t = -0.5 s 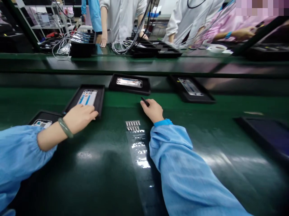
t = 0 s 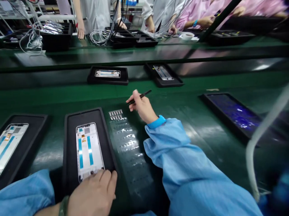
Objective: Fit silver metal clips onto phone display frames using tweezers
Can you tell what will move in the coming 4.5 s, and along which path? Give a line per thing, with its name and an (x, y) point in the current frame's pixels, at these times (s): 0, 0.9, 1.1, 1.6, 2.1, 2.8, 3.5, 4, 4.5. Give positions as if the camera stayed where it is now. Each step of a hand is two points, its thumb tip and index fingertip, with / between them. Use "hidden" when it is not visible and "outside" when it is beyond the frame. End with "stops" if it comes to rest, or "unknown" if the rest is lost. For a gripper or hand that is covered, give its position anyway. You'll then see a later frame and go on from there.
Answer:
black tweezers: (139, 97) (132, 108) (132, 107) (134, 108) (135, 108) (133, 108) (137, 103) (113, 113) (104, 114)
black tray with phone display frame: (89, 153) (95, 163) stops
small silver metal clip: hidden hidden hidden hidden hidden hidden (120, 108) (93, 121) (86, 123)
left hand: (111, 194)/(117, 176) (120, 124)/(120, 115) (121, 124)/(120, 116) (119, 121)/(120, 118) (118, 119)/(119, 120) (116, 118)/(118, 121) (119, 118)/(118, 108) (97, 125)/(96, 131) (84, 147)/(83, 134)
right hand: (132, 92)/(129, 100) (122, 109)/(127, 109) (122, 110)/(127, 110) (125, 107)/(130, 109) (127, 107)/(130, 109) (125, 107)/(127, 108) (129, 101)/(129, 100) (101, 115)/(102, 111) (94, 118)/(94, 117)

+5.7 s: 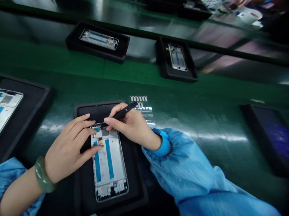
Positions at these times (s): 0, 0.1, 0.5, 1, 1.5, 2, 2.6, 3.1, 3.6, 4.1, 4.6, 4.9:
black tweezers: (121, 113) (121, 113) (120, 114) (121, 115) (120, 115) (123, 114) (119, 120) (120, 121) (118, 121) (114, 118) (118, 119) (119, 119)
left hand: (98, 146)/(96, 133) (98, 146)/(96, 133) (98, 146)/(96, 133) (98, 146)/(96, 133) (99, 143)/(102, 129) stops
right hand: (104, 120)/(111, 117) (104, 121)/(110, 118) (104, 120)/(109, 118) (104, 120)/(110, 118) (104, 120)/(109, 118) (106, 117)/(111, 114) (104, 123)/(107, 119) (105, 123)/(107, 121) (105, 123)/(105, 122) (104, 121)/(102, 121) (104, 122)/(104, 121) (103, 123)/(105, 121)

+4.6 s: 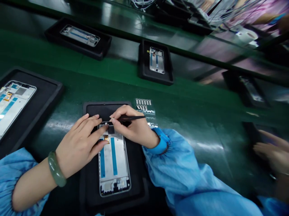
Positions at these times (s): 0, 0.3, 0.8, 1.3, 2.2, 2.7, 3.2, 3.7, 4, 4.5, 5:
black tweezers: (126, 119) (126, 119) (126, 119) (126, 118) (124, 122) (120, 105) (222, 87) (202, 98) (186, 107) (174, 106) (163, 103)
black tray with phone display frame: (113, 158) (113, 158) (113, 158) (113, 158) (113, 158) (113, 160) (178, 75) (198, 73) (232, 69) stops
black tray with yellow-tabbed phone display frame: (157, 61) (157, 61) (157, 61) (157, 61) (157, 61) (157, 61) (157, 61) (157, 61) (160, 49) (144, 85) (111, 141)
left hand: (104, 140)/(108, 126) (104, 140)/(108, 126) (104, 140)/(108, 126) (103, 140)/(108, 127) (106, 145)/(108, 127) (104, 144)/(109, 129) (97, 123)/(96, 106) (130, 82)/(132, 68) (126, 70)/(127, 68) (109, 114)/(110, 109) (106, 196)/(109, 189)
right hand: (112, 120)/(113, 120) (111, 121)/(113, 119) (111, 121)/(113, 119) (110, 120)/(112, 119) (112, 121)/(112, 122) (126, 108)/(123, 102) (208, 87)/(206, 91) unknown

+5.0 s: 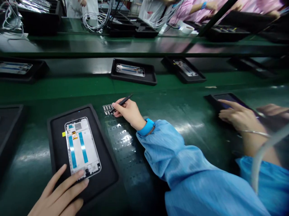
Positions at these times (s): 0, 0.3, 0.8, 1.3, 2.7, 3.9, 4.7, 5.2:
black tweezers: (121, 103) (122, 102) (117, 101) (83, 110) (82, 126) (77, 120) (77, 123) (76, 125)
black tray with yellow-tabbed phone display frame: (83, 150) (80, 148) (75, 161) stops
small silver metal clip: hidden hidden (106, 108) (62, 125) (63, 136) hidden hidden hidden
left hand: (81, 208)/(85, 200) (121, 171)/(118, 145) (103, 149)/(103, 133) (65, 150)/(65, 144) (63, 153)/(65, 144) (66, 151)/(70, 139) stops
right hand: (112, 104)/(116, 104) (111, 102)/(115, 104) (110, 98)/(112, 102) (68, 114)/(74, 115) (67, 131)/(72, 131) (63, 127)/(65, 123) (65, 130)/(65, 128) (64, 131)/(64, 131)

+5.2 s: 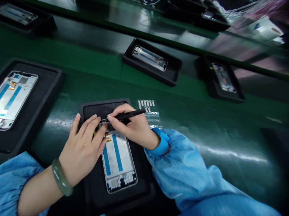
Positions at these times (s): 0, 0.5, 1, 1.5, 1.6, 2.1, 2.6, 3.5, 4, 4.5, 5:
black tweezers: (126, 116) (127, 115) (126, 115) (125, 116) (125, 118) (126, 114) (125, 114) (125, 113) (122, 116) (117, 111) (122, 111)
right hand: (111, 117)/(111, 118) (111, 117)/(111, 117) (109, 118)/(110, 117) (109, 119)/(110, 118) (109, 120)/(110, 119) (112, 117)/(113, 114) (111, 116)/(110, 115) (111, 116)/(111, 115) (107, 118)/(107, 116) (105, 116)/(106, 114) (110, 115)/(111, 114)

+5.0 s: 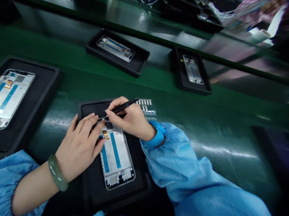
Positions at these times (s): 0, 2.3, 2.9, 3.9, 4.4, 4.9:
black tweezers: (121, 109) hidden hidden (151, 182) (174, 98) (170, 99)
black tray with yellow-tabbed phone display frame: (192, 71) (185, 64) (189, 70) (113, 161) (113, 157) (113, 157)
left hand: (103, 138)/(105, 122) (92, 115)/(95, 109) (93, 118)/(96, 109) (86, 113)/(89, 98) (148, 146)/(148, 129) (153, 144)/(152, 129)
right hand: (109, 112)/(110, 112) (192, 80)/(193, 75) (192, 89)/(189, 85) (150, 192)/(141, 179) (163, 95)/(164, 96) (158, 98)/(158, 96)

